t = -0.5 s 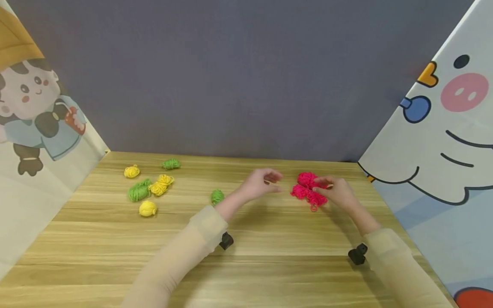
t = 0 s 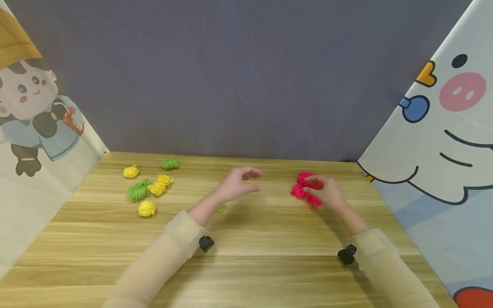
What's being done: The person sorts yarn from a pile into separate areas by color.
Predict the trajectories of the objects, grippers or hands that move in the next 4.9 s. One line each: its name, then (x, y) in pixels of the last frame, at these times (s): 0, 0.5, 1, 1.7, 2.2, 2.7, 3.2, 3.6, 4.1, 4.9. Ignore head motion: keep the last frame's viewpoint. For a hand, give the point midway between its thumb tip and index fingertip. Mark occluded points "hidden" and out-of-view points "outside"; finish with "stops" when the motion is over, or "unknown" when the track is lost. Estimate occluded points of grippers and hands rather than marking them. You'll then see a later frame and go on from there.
green yarn bundle with frayed end: (221, 208) (221, 208) (221, 208) (221, 208) (218, 200) (218, 202) (218, 202) (222, 203) (230, 201) (254, 198)
left hand: (265, 182) (244, 181) (228, 187) (219, 197) (218, 199) (220, 201) (221, 202) (225, 202) (232, 199) (257, 198)
right hand: (308, 186) (302, 187) (300, 187) (299, 190) stops

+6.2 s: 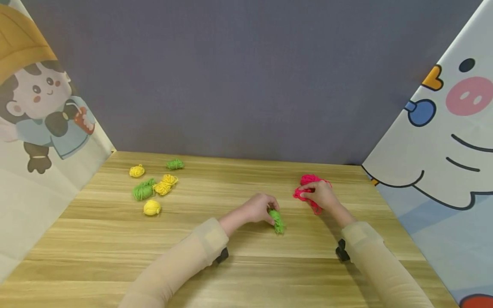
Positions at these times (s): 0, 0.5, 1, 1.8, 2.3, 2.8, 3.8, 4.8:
left hand: (279, 220) (280, 219) (283, 219) (274, 208) (260, 198) (236, 190) (167, 182) (147, 189)
right hand: (304, 194) (303, 194) (304, 194) (307, 188) (304, 193) (293, 201) (280, 214) (276, 218)

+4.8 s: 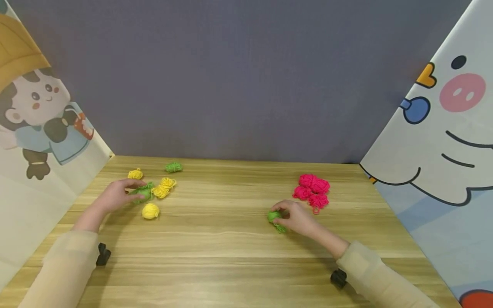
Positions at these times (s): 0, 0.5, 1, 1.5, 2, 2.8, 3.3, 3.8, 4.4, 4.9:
large green yarn bundle: (143, 193) (143, 193) (143, 193) (143, 192) (142, 188) (143, 176) (156, 175) (173, 179) (203, 191) (228, 206)
left hand: (145, 192) (145, 195) (145, 195) (146, 195) (145, 191) (147, 178) (161, 176) (178, 182) (209, 195) (234, 211)

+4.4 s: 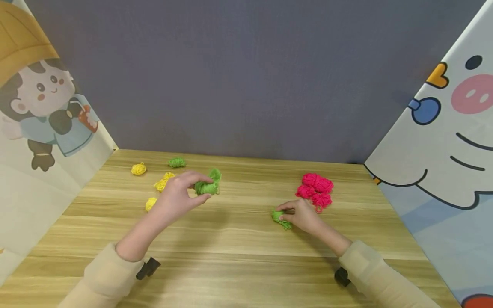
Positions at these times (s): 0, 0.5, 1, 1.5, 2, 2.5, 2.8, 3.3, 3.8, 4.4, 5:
large green yarn bundle: (206, 187) (232, 202) (247, 217) (252, 221) (259, 225) (263, 226) stops
left hand: (212, 191) (236, 208) (251, 222) (256, 226) (263, 231) (266, 231) (267, 231) (263, 227) (253, 216) (236, 193) (213, 168)
right hand: (280, 217) (279, 217) (280, 216) (281, 215) (281, 216) (281, 216) (281, 216) (280, 214) (282, 210) (277, 218) (269, 223)

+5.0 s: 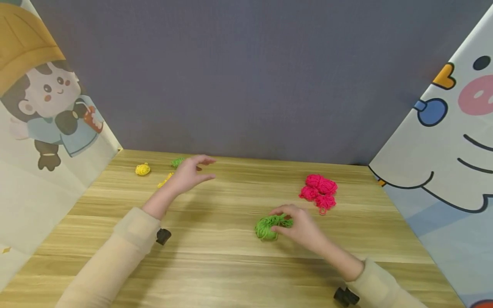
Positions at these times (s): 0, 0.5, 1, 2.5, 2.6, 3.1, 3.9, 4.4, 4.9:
small green yarn bundle: (178, 163) (178, 163) (178, 163) (183, 163) (183, 163) (184, 162) (195, 157) (202, 156) (210, 158)
left hand: (216, 169) (199, 157) (190, 153) (183, 163) (184, 162) (184, 161) (196, 156) (203, 156) (211, 158)
right hand: (272, 224) (267, 230) (264, 234) (267, 236) stops

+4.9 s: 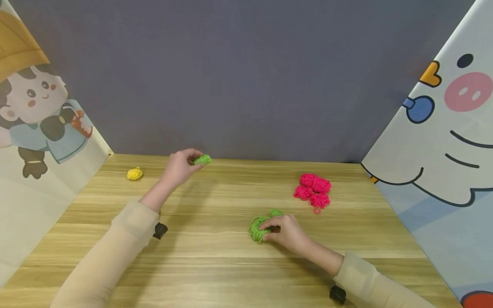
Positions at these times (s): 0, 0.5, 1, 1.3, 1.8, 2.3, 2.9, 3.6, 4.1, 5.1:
small green yarn bundle: (203, 160) (212, 164) (226, 178) (235, 187) (248, 199) (252, 209) (257, 214) stops
left hand: (204, 160) (214, 166) (228, 179) (237, 188) (251, 200) (256, 210) (261, 215) (259, 211) (249, 204) (203, 201)
right hand: (263, 236) (263, 236) (263, 236) (263, 236) (264, 236) (264, 236) (264, 236) (264, 234) (267, 219) (258, 209)

